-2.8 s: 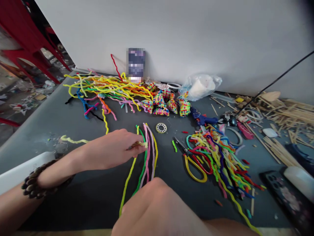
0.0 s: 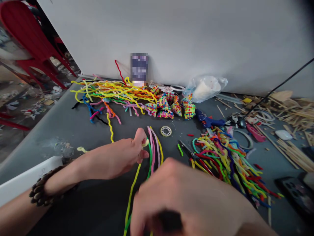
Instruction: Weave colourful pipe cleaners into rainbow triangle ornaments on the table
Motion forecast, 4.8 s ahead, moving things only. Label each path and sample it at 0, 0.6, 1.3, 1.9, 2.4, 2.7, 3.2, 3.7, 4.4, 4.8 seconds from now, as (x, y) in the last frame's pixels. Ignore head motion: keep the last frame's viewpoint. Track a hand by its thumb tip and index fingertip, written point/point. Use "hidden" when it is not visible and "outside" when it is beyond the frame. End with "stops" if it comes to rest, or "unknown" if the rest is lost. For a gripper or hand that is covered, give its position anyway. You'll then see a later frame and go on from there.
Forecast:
pale yellow pipe cleaner: hidden (95, 156) (106, 143) (105, 143) (105, 143) (103, 139) (105, 132) (102, 145) (157, 139) (156, 134)

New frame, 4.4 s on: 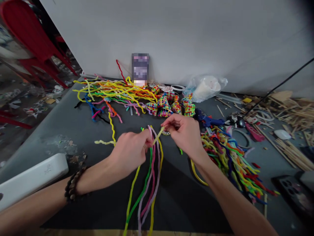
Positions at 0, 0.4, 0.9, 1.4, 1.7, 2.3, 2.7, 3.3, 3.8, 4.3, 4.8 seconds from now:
pale yellow pipe cleaner: (157, 138) (156, 132) (150, 126) (162, 142) (151, 127) (157, 127) (156, 123) (169, 150) (171, 138) (168, 134) (173, 145)
left hand: (139, 142)/(148, 143) (138, 135)/(146, 136) (136, 129)/(142, 130) (147, 149)/(154, 153) (136, 129)/(143, 131) (142, 131)/(147, 133) (145, 127)/(145, 130) (161, 160)/(160, 167) (155, 147)/(157, 152) (157, 147)/(157, 158) (145, 157)/(158, 161)
right hand: (169, 127)/(163, 127) (174, 124)/(168, 123) (170, 120)/(172, 121) (175, 131)/(177, 125) (171, 128)/(178, 127) (177, 130)/(184, 124) (180, 115)/(187, 116) (184, 130)/(187, 121) (192, 124)/(197, 117) (192, 118)/(199, 112) (194, 125)/(199, 117)

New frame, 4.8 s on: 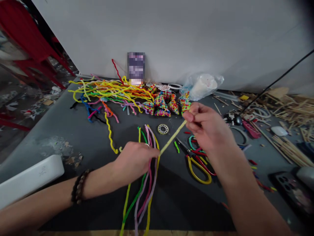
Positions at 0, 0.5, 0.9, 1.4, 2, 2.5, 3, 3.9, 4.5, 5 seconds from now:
pale yellow pipe cleaner: (169, 143) (159, 129) (172, 127) (176, 143) (173, 125) (182, 121) (186, 152) (185, 140) (164, 130) (169, 146)
left hand: (142, 156)/(154, 160) (143, 133)/(146, 142) (152, 139)/(151, 146) (147, 164)/(157, 173) (149, 138)/(149, 142) (149, 136)/(152, 142) (155, 184)/(167, 197) (150, 168)/(160, 176) (127, 150)/(130, 153) (131, 169)/(140, 178)
right hand: (189, 123)/(194, 115) (185, 125)/(196, 123) (205, 110)/(219, 105) (196, 117)/(202, 110) (209, 111)/(221, 104) (223, 105)/(238, 100) (199, 116)/(204, 110) (202, 110)/(210, 107) (192, 114)/(200, 110) unknown

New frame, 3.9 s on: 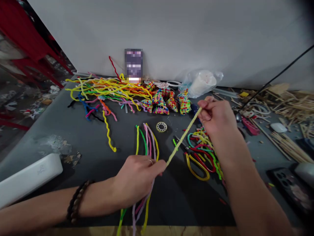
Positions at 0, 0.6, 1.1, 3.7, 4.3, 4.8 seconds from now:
pale yellow pipe cleaner: (183, 138) (161, 128) (166, 143) (165, 161) (160, 167) (163, 172)
left hand: (148, 166)/(157, 174) (125, 148)/(128, 151) (129, 167)/(138, 175) unknown
right hand: (200, 107)/(208, 104) (190, 111)/(198, 108) unknown

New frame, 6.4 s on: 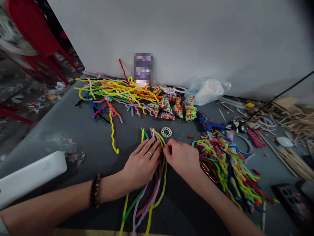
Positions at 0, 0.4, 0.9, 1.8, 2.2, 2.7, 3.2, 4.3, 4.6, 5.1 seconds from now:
pale yellow pipe cleaner: (166, 172) (176, 167) (181, 169) (164, 159) (163, 152) (185, 180) (171, 156) (135, 169) (106, 167) (136, 171)
lilac pipe cleaner: (145, 189) (145, 189) (145, 189) (145, 189) (145, 189) (145, 189) (145, 189) (145, 189) (147, 182) (155, 181)
left hand: (160, 160)/(163, 148) (152, 140)/(164, 134) (148, 135)/(153, 138) (153, 145)/(148, 148) (149, 134)/(147, 139) (139, 139)/(127, 145) (162, 145)/(159, 147) (143, 123)/(147, 129) (147, 126)/(149, 130) (150, 129)/(152, 131)
right hand: (169, 146)/(171, 149) (174, 145)/(175, 150) (167, 147)/(164, 147) (183, 156)/(166, 166) (182, 155)/(165, 160) (175, 151)/(175, 152) (168, 150)/(164, 151) (151, 158)/(150, 164) (146, 168)/(147, 168) (154, 156)/(154, 162)

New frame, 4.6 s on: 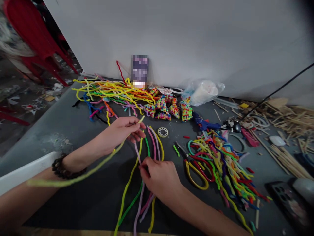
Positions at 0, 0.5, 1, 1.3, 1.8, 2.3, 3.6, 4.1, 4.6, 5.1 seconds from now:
pale yellow pipe cleaner: (101, 165) (130, 168) (125, 173) (123, 150) (121, 154) (124, 169) (125, 181) (124, 187) (113, 182) (110, 172)
lilac pipe cleaner: (142, 180) (147, 177) (132, 172) (129, 166) (121, 168) (129, 182) (127, 185) (131, 186) (119, 178) (78, 179)
bright yellow pipe cleaner: (130, 179) (130, 179) (130, 179) (132, 183) (134, 179) (131, 190) (131, 181) (133, 187) (121, 178) (87, 185)
green pipe cleaner: (138, 193) (138, 193) (138, 193) (138, 193) (138, 193) (138, 193) (154, 179) (150, 183) (143, 171) (108, 157)
hot pink pipe cleaner: (154, 152) (154, 152) (154, 152) (154, 152) (154, 152) (154, 152) (154, 152) (154, 152) (153, 170) (168, 172)
left hand: (143, 126)/(145, 129) (145, 129)/(148, 131) (143, 123)/(143, 128) (141, 121)/(142, 127) (145, 127)/(143, 131) (148, 131)/(148, 136) (144, 129)/(146, 135) (150, 135)/(151, 144) (146, 131)/(142, 135) (148, 131)/(146, 136)
right hand: (142, 168)/(144, 168) (149, 155)/(149, 161) (142, 160)/(143, 164) (138, 174)/(136, 177) (133, 188)/(135, 181) (137, 179)/(135, 174) (149, 148)/(150, 156) (145, 152)/(145, 158) (155, 151)/(160, 153) (160, 138)/(159, 147)

